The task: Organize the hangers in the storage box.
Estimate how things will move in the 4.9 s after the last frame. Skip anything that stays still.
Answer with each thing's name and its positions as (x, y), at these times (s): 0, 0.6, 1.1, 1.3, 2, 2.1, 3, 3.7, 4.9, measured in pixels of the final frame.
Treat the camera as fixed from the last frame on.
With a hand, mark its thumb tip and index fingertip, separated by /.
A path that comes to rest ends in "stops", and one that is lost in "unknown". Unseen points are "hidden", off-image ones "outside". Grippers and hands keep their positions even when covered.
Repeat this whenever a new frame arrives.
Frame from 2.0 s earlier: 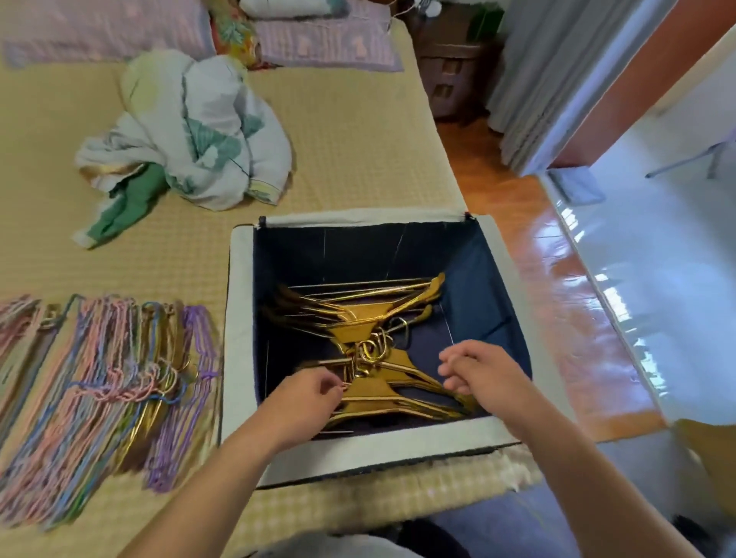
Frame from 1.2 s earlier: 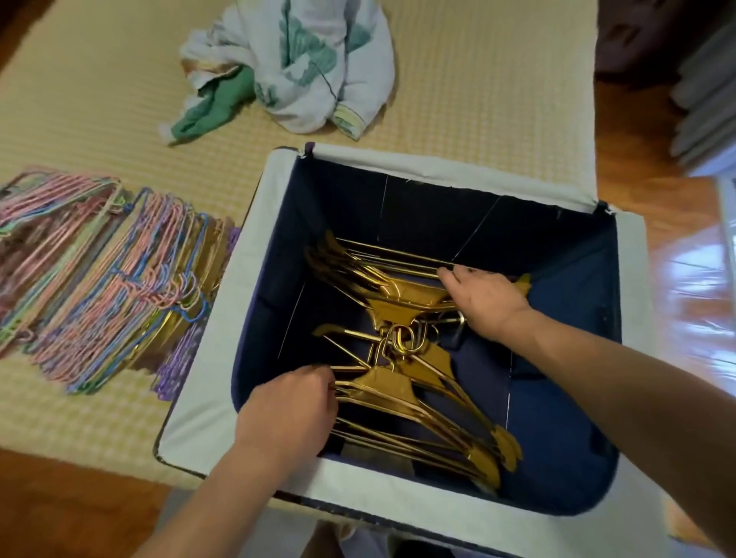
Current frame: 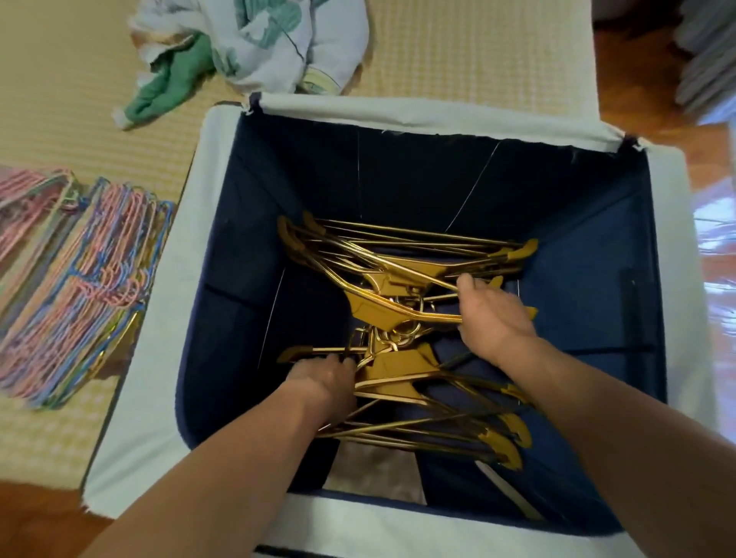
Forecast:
gold hanger: (379, 308) (377, 305) (356, 306) (383, 296) (342, 315) (338, 318) (388, 261) (441, 238) (411, 232)
left hand: (353, 395)/(351, 369) (368, 390)/(376, 366) (363, 411)/(383, 374) (371, 395)/(364, 363) (320, 376)/(343, 342) (322, 375)/(343, 343) (315, 375)/(331, 338) (361, 406)/(365, 350) (325, 394)/(358, 357)
right hand: (464, 322)/(459, 290) (457, 325)/(438, 305) (429, 348)/(416, 331) (459, 326)/(450, 315) (395, 357)/(398, 342) (393, 362)/(391, 342) (465, 285)/(443, 239) (489, 317)/(497, 255) (456, 310)/(461, 257)

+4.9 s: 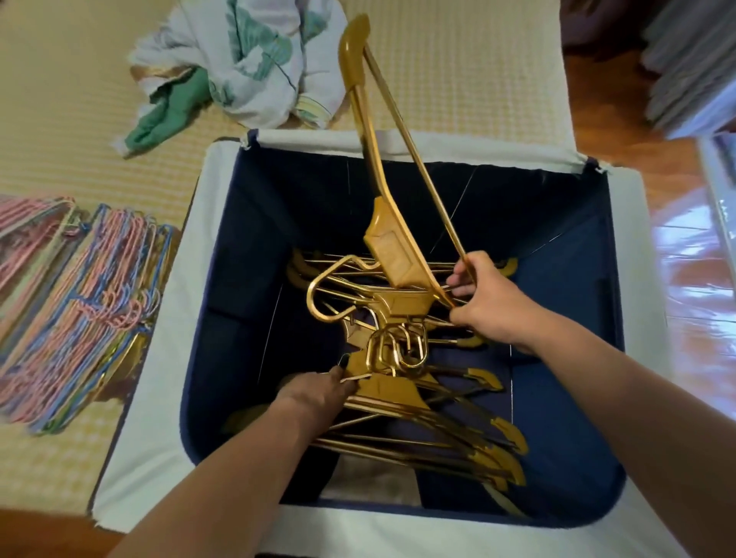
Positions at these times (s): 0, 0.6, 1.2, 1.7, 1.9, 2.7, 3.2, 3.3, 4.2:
gold hanger: (400, 247) (387, 267) (298, 245) (286, 245) (278, 244) (275, 247) (288, 251) (287, 250) (282, 252)
left hand: (324, 405)/(354, 368) (328, 359)/(336, 338) (223, 285)/(250, 309) (223, 291)/(253, 306) (214, 292)/(245, 305) (226, 295)/(255, 307) (240, 297)/(270, 311) stops
right hand: (444, 319)/(447, 269) (432, 328)/(440, 281) (430, 368)/(432, 372) (415, 457)/(414, 382) (431, 432)/(419, 394) (460, 349)/(448, 333) (464, 360)/(455, 359) (466, 363)/(456, 359) (405, 321)/(408, 320)

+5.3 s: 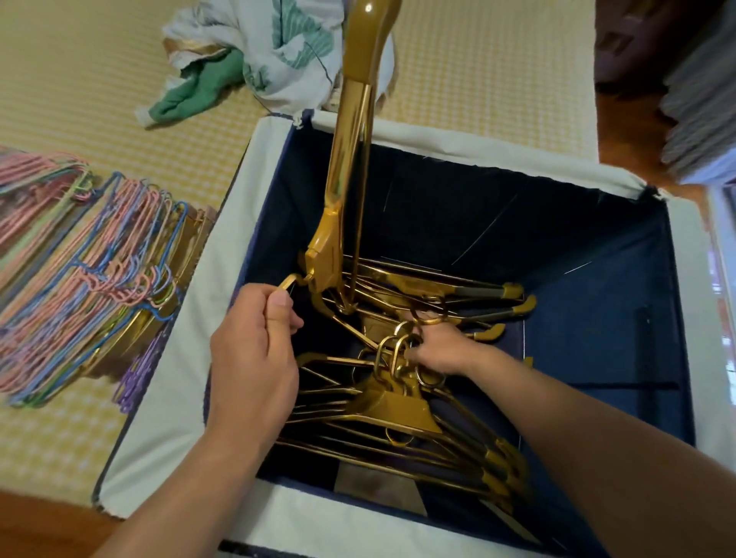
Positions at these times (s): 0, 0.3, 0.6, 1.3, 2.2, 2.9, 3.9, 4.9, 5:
gold hanger: (329, 247) (330, 256) (336, 260) (357, 367) (323, 308) (307, 304) stops
bunch of gold hangers: (391, 414) (393, 423) (376, 439) (363, 416) stops
bunch of gold hangers: (416, 293) (416, 293) (416, 293) (416, 293) (416, 293) (426, 277) (417, 288) (417, 269) (418, 268)
left hand: (277, 292)/(299, 307) (280, 291)/(303, 304) (335, 338)/(372, 338) (390, 491)/(426, 466) (281, 323)/(314, 351) (264, 361)/(302, 371) (275, 358)/(313, 365) (277, 364)/(314, 371) (279, 365)/(314, 370)
right hand: (402, 357)/(401, 325) (389, 366)/(382, 360) (379, 469)/(379, 455) (421, 406)/(400, 350) (452, 386)/(443, 350) (446, 286)/(460, 274) (441, 317)/(443, 268) (425, 314)/(442, 282) (425, 313)/(439, 281)

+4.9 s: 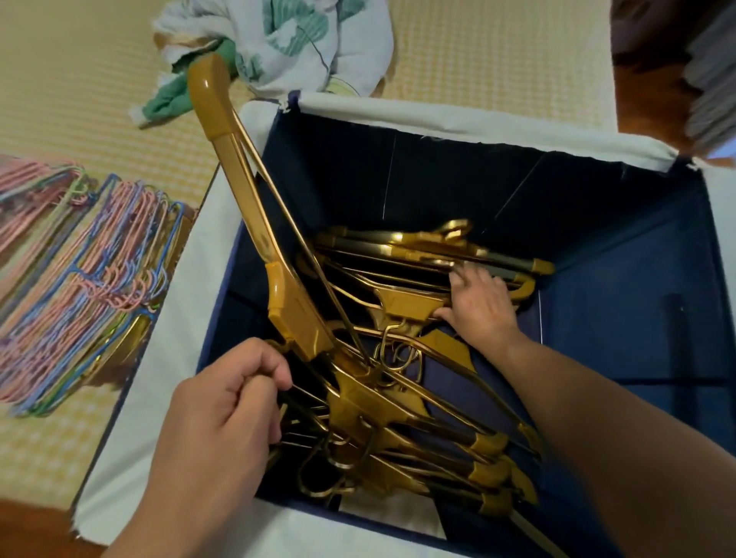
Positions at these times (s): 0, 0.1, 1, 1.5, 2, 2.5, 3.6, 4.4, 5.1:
gold hanger: (299, 311) (297, 309) (300, 308) (296, 308) (282, 301) (280, 305) (284, 314) (173, 294) (181, 291)
gold hanger: (446, 347) (446, 347) (446, 347) (446, 347) (446, 347) (446, 347) (448, 348) (541, 452) (492, 314)
bunch of gold hangers: (420, 265) (421, 263) (427, 269) (426, 296) (404, 315) (417, 305) (414, 291) stops
left hand: (266, 378)/(305, 386) (268, 379)/(305, 385) (266, 381)/(303, 384) (267, 380)/(304, 383) (266, 374)/(302, 378) (252, 386)/(290, 387) (260, 387)/(296, 394) (170, 363)/(199, 401) (160, 361)/(189, 391)
right hand: (434, 310)/(451, 275) (434, 309)/(447, 274) (461, 282)/(462, 234) (461, 317)/(443, 297) (435, 337)/(424, 325) (455, 314)/(440, 305) (483, 371)/(462, 336) (576, 430)/(572, 435) (491, 322)/(485, 283)

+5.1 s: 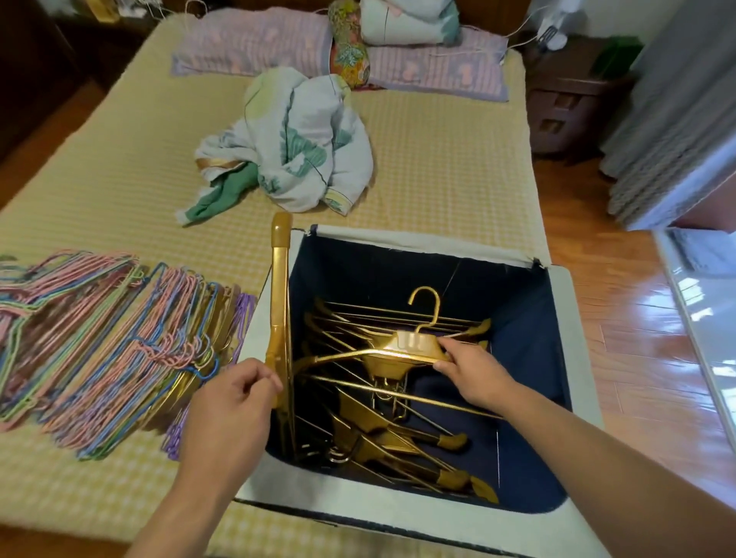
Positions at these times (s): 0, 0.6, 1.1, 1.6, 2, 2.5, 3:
gold hanger: (279, 345) (316, 335) (335, 223) (160, 325) outside outside (139, 389)
gold hanger: (414, 351) (451, 327) (562, 222) (232, 295) outside (10, 369) (159, 380)
left hand: (269, 377)/(285, 388) (343, 327)/(344, 303) (322, 71)/(380, 56) (162, 149)/(203, 168) outside/(12, 252) (24, 324)/(29, 326) (198, 413)/(198, 408)
right hand: (435, 362)/(433, 337) (457, 358)/(450, 349) (556, 245)/(554, 245) (263, 281)/(269, 274) (243, 267)/(236, 252) (273, 340)/(266, 327) (374, 406)/(368, 408)

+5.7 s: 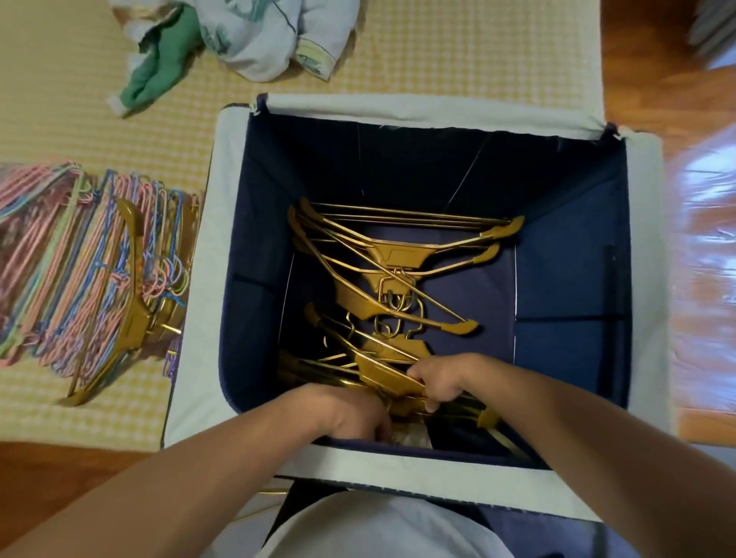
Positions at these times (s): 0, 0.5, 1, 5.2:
gold hanger: (388, 370) (406, 332) (425, 314) (407, 323)
right hand: (428, 407)/(408, 383) (457, 359)/(436, 352) (470, 318)/(458, 322) (418, 323)/(416, 309)

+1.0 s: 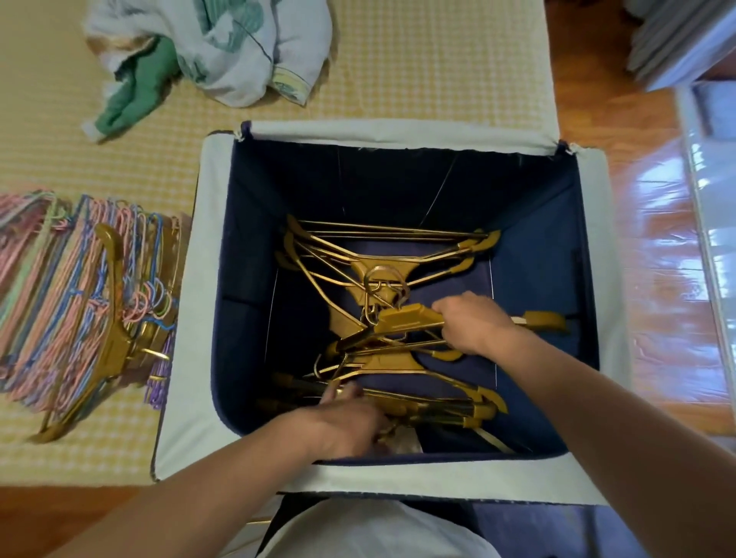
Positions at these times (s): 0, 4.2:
gold hanger: (408, 322) (392, 333)
bunch of gold hangers: (385, 403) (368, 405)
right hand: (451, 323)/(440, 328) (402, 331)/(399, 319)

